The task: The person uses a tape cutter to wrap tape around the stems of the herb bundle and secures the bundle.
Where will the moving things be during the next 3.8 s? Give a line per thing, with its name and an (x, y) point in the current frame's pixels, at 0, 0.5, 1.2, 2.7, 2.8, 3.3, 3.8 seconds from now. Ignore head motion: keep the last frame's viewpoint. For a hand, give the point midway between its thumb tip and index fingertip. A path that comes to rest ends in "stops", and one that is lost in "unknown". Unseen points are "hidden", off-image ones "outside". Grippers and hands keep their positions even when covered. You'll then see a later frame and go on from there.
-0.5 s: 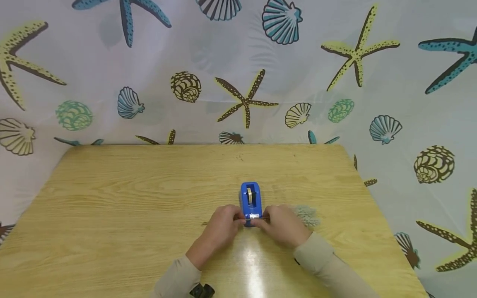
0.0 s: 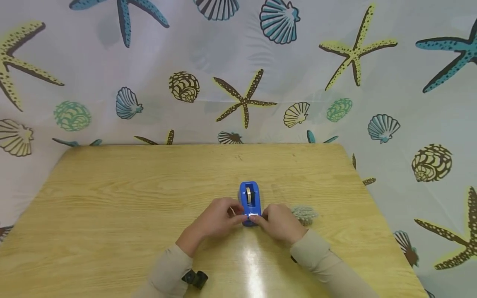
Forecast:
pale green herb bundle with thin stems: (302, 215) (301, 216) (301, 217) (304, 222) (304, 223) (303, 224) (306, 229)
left hand: (233, 207) (236, 189) (237, 190) (231, 217) (232, 219) (231, 222) (232, 225)
right hand: (243, 216) (241, 215) (244, 215) (242, 221) (242, 221) (239, 222) (240, 226)

